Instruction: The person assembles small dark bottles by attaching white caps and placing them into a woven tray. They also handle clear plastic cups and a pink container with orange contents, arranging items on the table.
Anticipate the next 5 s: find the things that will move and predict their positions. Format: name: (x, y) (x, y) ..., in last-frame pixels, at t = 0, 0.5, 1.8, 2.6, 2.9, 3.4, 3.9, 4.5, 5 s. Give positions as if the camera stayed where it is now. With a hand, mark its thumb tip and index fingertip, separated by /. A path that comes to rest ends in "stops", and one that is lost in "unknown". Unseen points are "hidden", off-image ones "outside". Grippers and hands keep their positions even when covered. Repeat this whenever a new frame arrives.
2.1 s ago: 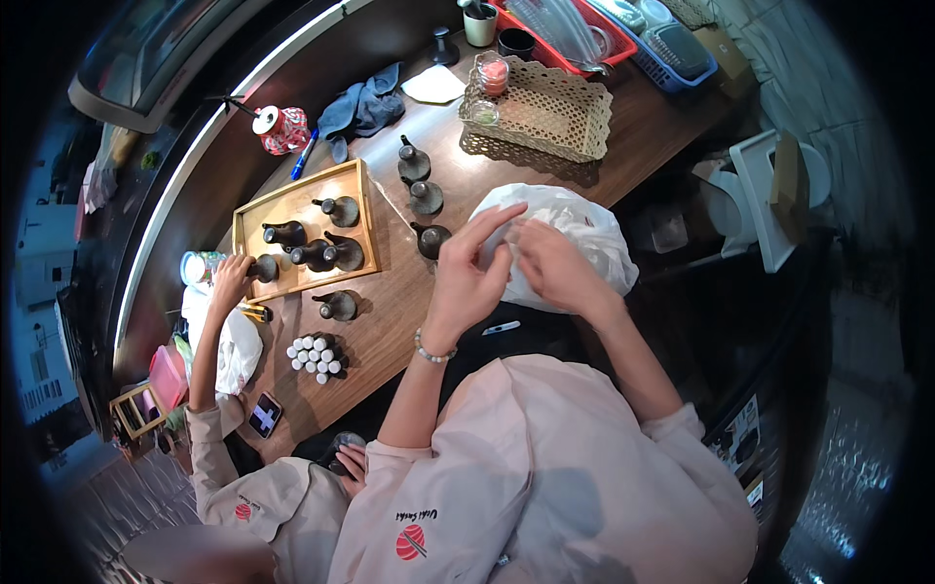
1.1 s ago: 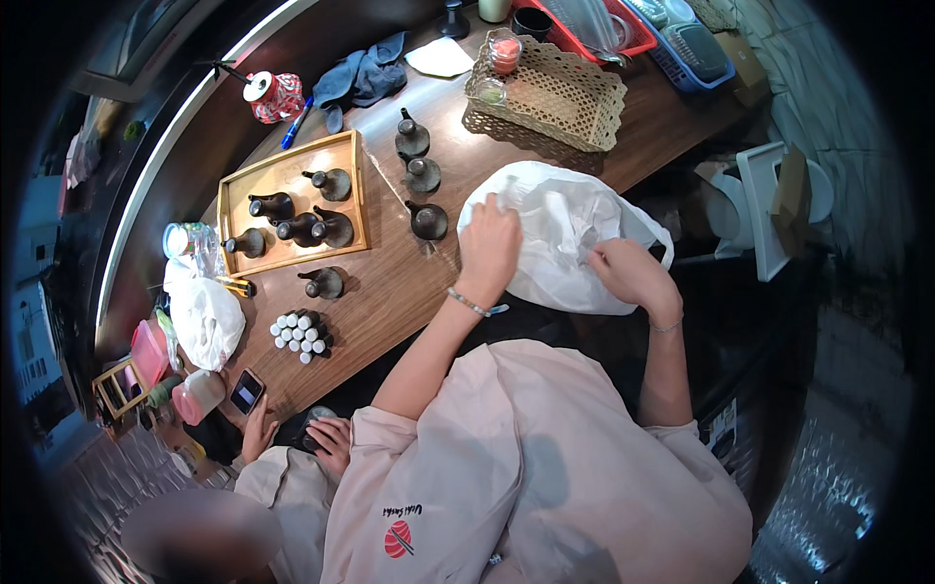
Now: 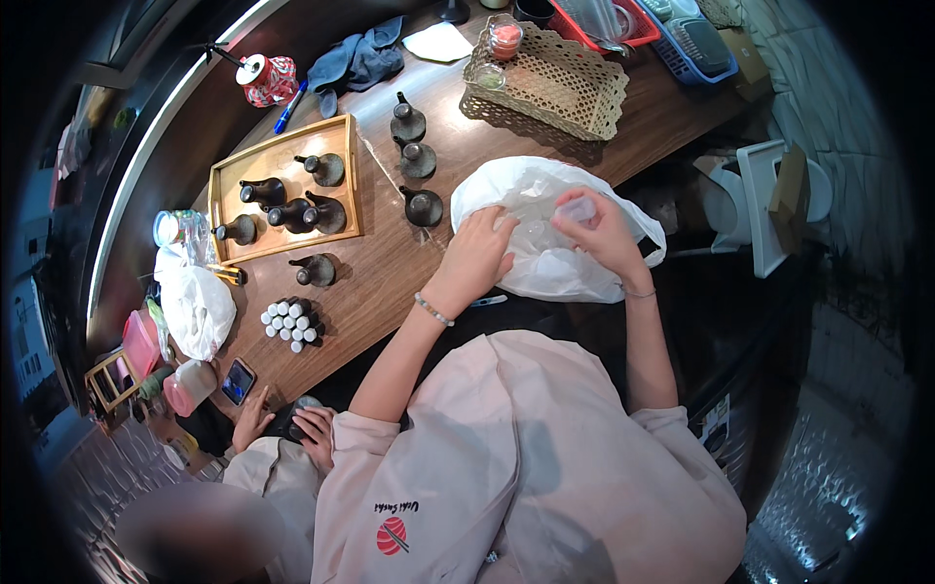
small clear plastic cup: (576, 213) (537, 203) (317, 309) hidden hidden hidden hidden hidden hidden
translucent bottle plug: hidden hidden hidden hidden hidden hidden hidden (573, 199) (545, 198)
left hand: (511, 257)/(513, 221) (537, 232)/(536, 188) (303, 324)/(293, 317) (460, 246)/(463, 225) (546, 239)/(549, 233) (513, 222)/(509, 217) (512, 225)/(512, 214) (542, 217)/(541, 201) (534, 191)/(555, 198)
right hand: (559, 216)/(557, 209) (542, 178)/(504, 195) (465, 169)/(441, 186) (597, 207)/(586, 218) (590, 218)/(581, 213) (559, 208)/(563, 203) (560, 215)/(568, 212) (568, 213)/(577, 192) (548, 221)/(541, 195)

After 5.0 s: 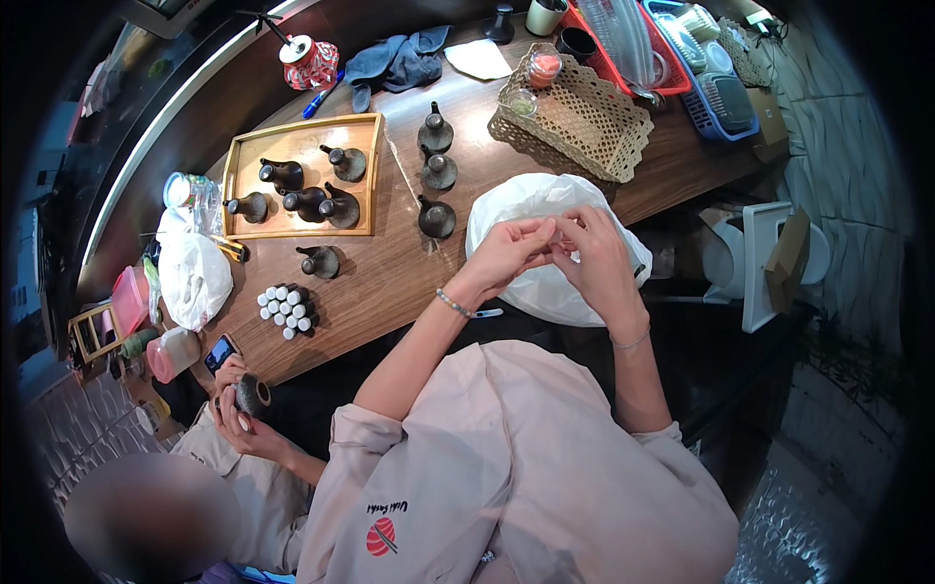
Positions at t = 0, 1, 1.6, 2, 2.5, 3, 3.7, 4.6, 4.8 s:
translucent bottle plug: (558, 231) (538, 215) hidden hidden hidden hidden (417, 283) hidden hidden
left hand: (549, 223)/(567, 232) (523, 205)/(548, 207) (519, 211)/(531, 210) (513, 210)/(517, 203) (523, 232)/(525, 231) (443, 242)/(458, 238) (402, 286)/(416, 274) (421, 293)/(422, 279) (386, 284)/(388, 273)
right hand: (557, 253)/(555, 227) (551, 224)/(567, 195) (562, 223)/(574, 207) (586, 241)/(601, 236) (568, 263)/(587, 243) (549, 198)/(553, 219) (570, 256)/(575, 246) (571, 230)/(578, 233) (578, 232)/(587, 232)

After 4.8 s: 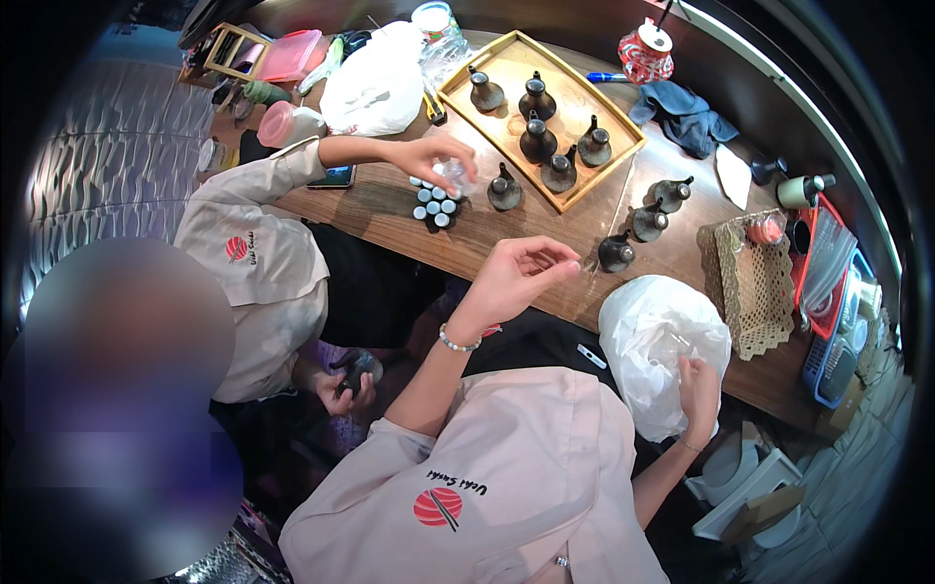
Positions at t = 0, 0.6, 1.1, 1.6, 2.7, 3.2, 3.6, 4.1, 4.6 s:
white plastic bag: (663, 353) (666, 329) stops
small dark bottle: (439, 148) (439, 148) (439, 148) (435, 158) (515, 247) (534, 252) stops
translucent bottle plug: hidden (600, 241) (585, 232) (602, 225) (574, 243) (554, 252) (554, 247) (552, 246) (539, 243)
left hand: (574, 270)/(577, 262) (593, 236)/(593, 233) (456, 146)/(429, 139) (447, 158)/(430, 155) (521, 249)/(510, 232) (534, 256)/(531, 240) (536, 256)/(535, 237) stops
right hand: (688, 359)/(690, 364) (602, 246)/(597, 239) (593, 227)/(591, 231) (610, 222)/(609, 220) (576, 241)/(578, 240) (554, 250)/(560, 251) (556, 246)/(560, 246) (555, 246)/(561, 247) (544, 244)/(553, 245)

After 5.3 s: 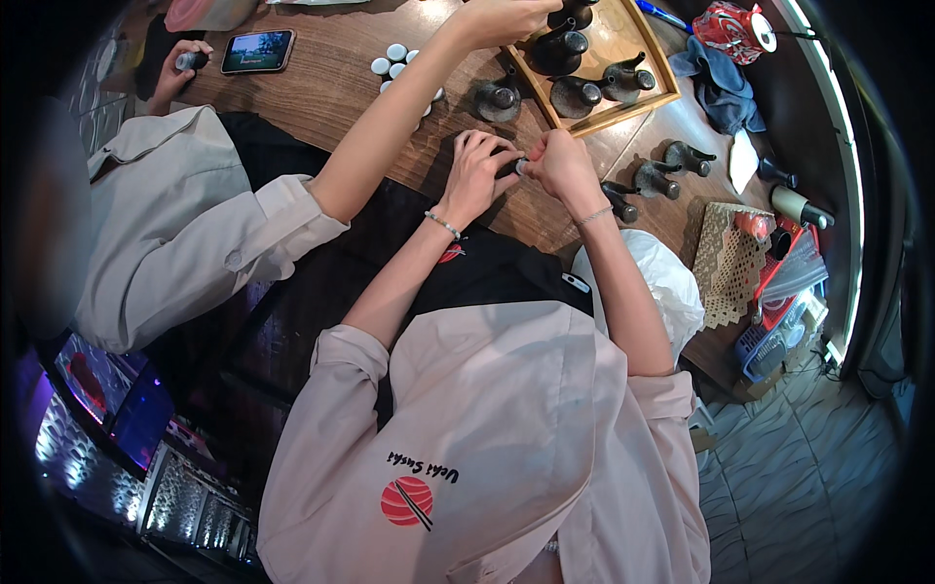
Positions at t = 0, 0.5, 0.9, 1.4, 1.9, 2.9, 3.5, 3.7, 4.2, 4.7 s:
small dark bottle: (513, 168) (518, 169) (556, 165) (620, 154) (643, 197) (681, 270) (706, 292) (690, 268) (662, 233) (659, 230)
translucent bottle plug: (522, 166) (525, 168) (561, 159) hidden hidden hidden hidden hidden hidden hidden
white bottle cap: hidden hidden hidden (656, 148) (679, 180) (739, 299) (741, 297) (714, 275) (697, 252) (695, 251)
left hand: (514, 178)/(517, 157) (520, 180)/(524, 156) (560, 180)/(561, 150) (616, 174)/(624, 128) (661, 162)/(666, 188) (700, 231)/(691, 264) (712, 262)/(689, 256) (691, 237)/(667, 243) (660, 195)/(643, 223) (656, 180)/(656, 220)
right hand: (522, 168)/(541, 162) (555, 156)/(553, 165) (618, 162)/(612, 139) (673, 142)/(640, 109) (694, 237)/(679, 135) (737, 342)/(699, 169) (688, 253)/(726, 269) (695, 224)/(704, 254) (670, 256)/(694, 216) (663, 259)/(687, 207)

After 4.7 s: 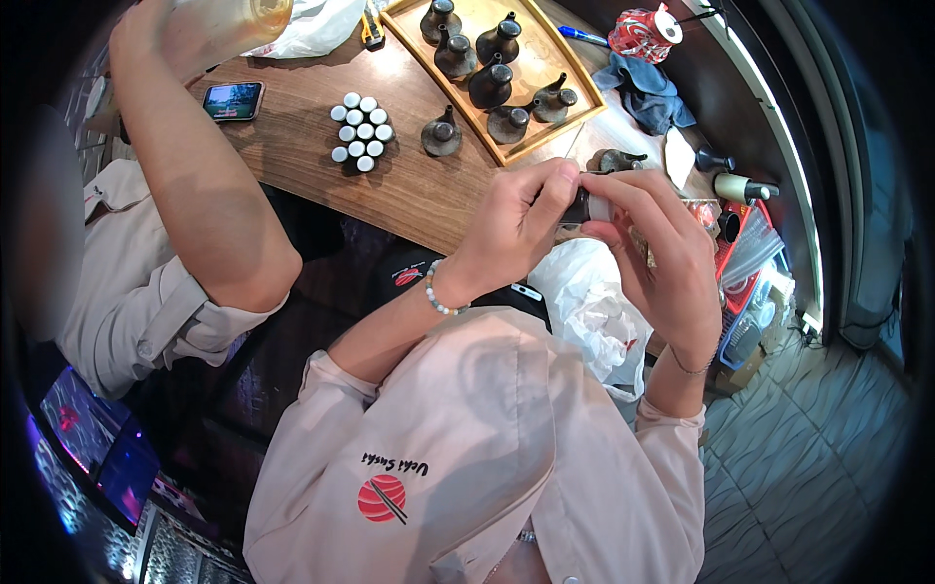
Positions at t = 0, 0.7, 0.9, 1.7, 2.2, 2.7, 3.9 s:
small dark bottle: (573, 206) (555, 210) (549, 224) (415, 182) (418, 185) (416, 184) (429, 185)
white bottle cap: (598, 207) (578, 208) (527, 195) (424, 177) (427, 179) stops
translucent bottle plug: hidden hidden hidden hidden hidden (607, 312) (524, 249)
left hand: (564, 167)/(578, 206) (549, 172)/(556, 205) (544, 195)/(541, 214) (428, 186)/(420, 168) (429, 191)/(414, 168) (418, 193)/(408, 175) (507, 233)/(525, 234)
right hand: (581, 229)/(590, 180) (568, 222)/(588, 205) (554, 208)/(573, 226) (588, 311)/(599, 308) (596, 307)/(602, 306) (604, 313)/(609, 312) (522, 268)/(535, 238)

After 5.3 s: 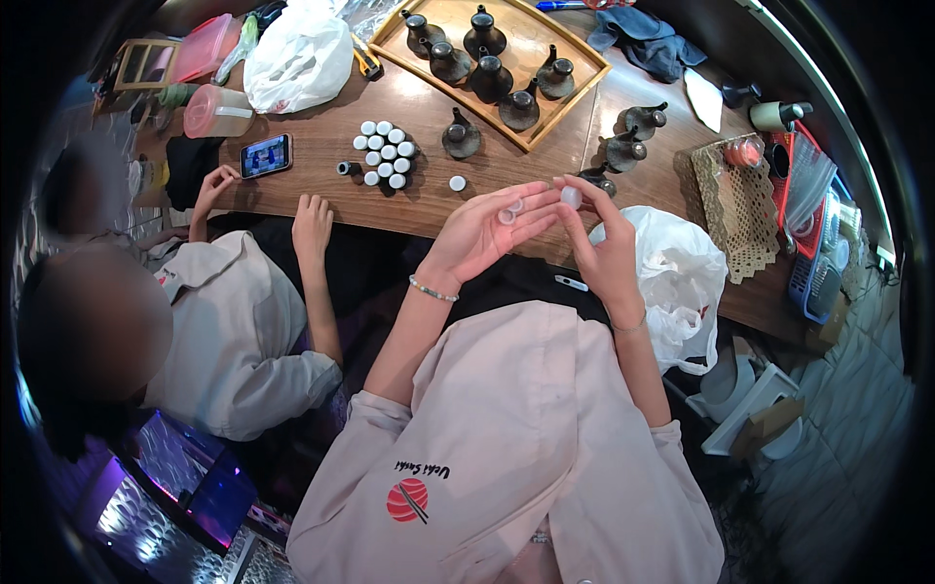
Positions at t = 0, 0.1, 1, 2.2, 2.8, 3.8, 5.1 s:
small dark bottle: (349, 169) (349, 169) (349, 169) (349, 169) (349, 169) (344, 171) (532, 195)
translucent bottle plug: (570, 196) (578, 194) hidden hidden (526, 191) (528, 190) (566, 185)
left hand: (512, 184)/(545, 186) (510, 186)/(538, 184) (575, 185)/(588, 171) (453, 182)/(461, 178) (376, 206)/(374, 202) (366, 166)/(345, 166) (543, 209)/(540, 186)
right hand: (562, 209)/(567, 178) (569, 204)/(572, 178) (657, 268)/(649, 259) (468, 182)/(464, 178) (529, 187)/(525, 181) (534, 189)/(529, 182) (568, 185)/(567, 180)

